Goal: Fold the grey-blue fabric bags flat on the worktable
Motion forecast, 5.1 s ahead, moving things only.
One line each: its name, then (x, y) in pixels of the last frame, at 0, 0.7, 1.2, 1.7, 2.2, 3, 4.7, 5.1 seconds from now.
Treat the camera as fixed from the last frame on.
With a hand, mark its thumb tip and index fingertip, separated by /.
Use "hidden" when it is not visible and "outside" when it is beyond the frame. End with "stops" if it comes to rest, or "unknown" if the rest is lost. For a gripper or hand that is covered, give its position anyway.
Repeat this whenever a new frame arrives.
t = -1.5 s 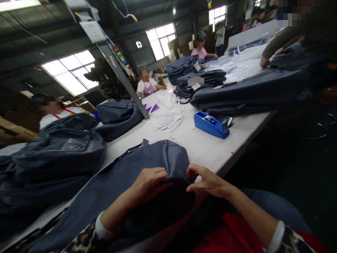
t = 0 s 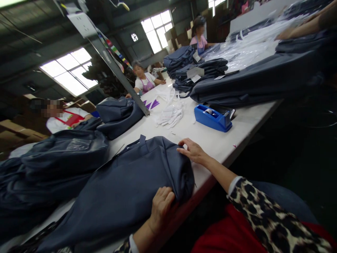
grey-blue fabric bag: (124, 190) (127, 191) (129, 191) (125, 199) (126, 198) (121, 200) stops
left hand: (175, 197)/(173, 204) (164, 210)/(165, 207) (126, 234)/(135, 221) (116, 233)/(118, 228) (106, 238)/(105, 234) (102, 241)/(100, 237) (106, 238)/(103, 246) (105, 238)/(107, 235)
right hand: (178, 149)/(181, 145) (175, 153)/(184, 153) (174, 181)/(184, 183) (169, 211)/(172, 197) (164, 218)/(173, 206) (158, 234)/(165, 228) outside/(145, 243) (157, 232)/(158, 239)

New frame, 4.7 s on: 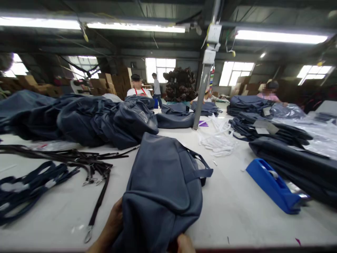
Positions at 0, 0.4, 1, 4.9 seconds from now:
grey-blue fabric bag: (162, 184) (162, 184) (183, 181) (212, 186)
left hand: (137, 205)/(130, 209) (136, 204)/(136, 202) (163, 209)/(168, 208) (173, 196)/(175, 185)
right hand: (160, 252)/(164, 246) (181, 248)/outside (233, 234)/(235, 239) outside

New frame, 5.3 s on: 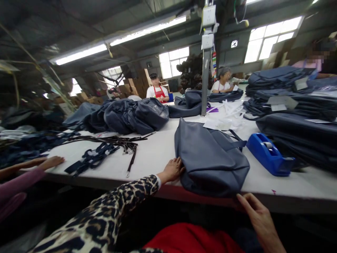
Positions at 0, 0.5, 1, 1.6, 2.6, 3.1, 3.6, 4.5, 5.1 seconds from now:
grey-blue fabric bag: (210, 156) (211, 158) (211, 153) (207, 149) (212, 155) (208, 156) (200, 153) (198, 154) (195, 155)
left hand: (184, 168)/(183, 163) (195, 187)/(208, 185) (209, 185)/(220, 179) (219, 169)/(225, 164) (189, 151)/(194, 147) (173, 169)/(177, 161) (177, 173)/(177, 166) (156, 156)/(157, 155) (154, 153)/(156, 155)
right hand: (238, 196)/(244, 207) (254, 191)/(258, 198) (264, 171)/(268, 180) (267, 166)/(271, 177) unknown

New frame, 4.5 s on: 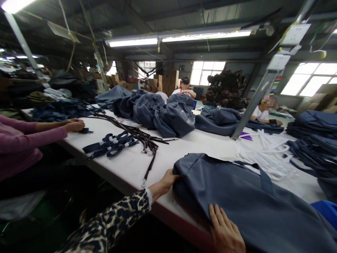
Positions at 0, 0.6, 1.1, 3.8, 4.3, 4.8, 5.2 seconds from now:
grey-blue fabric bag: (250, 205) (246, 205) (252, 213) hidden hidden (233, 181) (216, 177)
left hand: (186, 178)/(184, 174) (183, 172)/(183, 173) (179, 175)/(177, 170) unknown
right hand: (219, 224)/(210, 208) (197, 199)/(188, 186) (190, 206)/(186, 188) unknown

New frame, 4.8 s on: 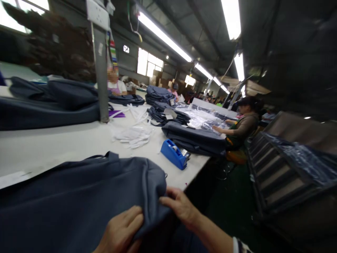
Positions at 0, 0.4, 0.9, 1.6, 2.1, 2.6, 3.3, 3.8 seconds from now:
grey-blue fabric bag: (74, 207) (40, 228) (53, 217) (51, 217) (56, 214) (53, 216) (61, 212) (49, 208)
right hand: (158, 202)/(156, 200) (162, 182)/(166, 188) (159, 173)/(157, 184) (165, 172)/(169, 182) (166, 188)/(167, 194) (172, 194)/(174, 205) (163, 170)/(164, 182) (162, 162)/(162, 167)

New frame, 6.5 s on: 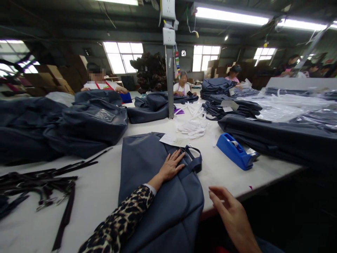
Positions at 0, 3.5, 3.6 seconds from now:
left hand: (183, 165)/(185, 154) (150, 163)/(145, 171) (148, 174)/(143, 174)
right hand: (208, 197)/(204, 192) (191, 186)/(189, 187) (193, 172)/(192, 169)

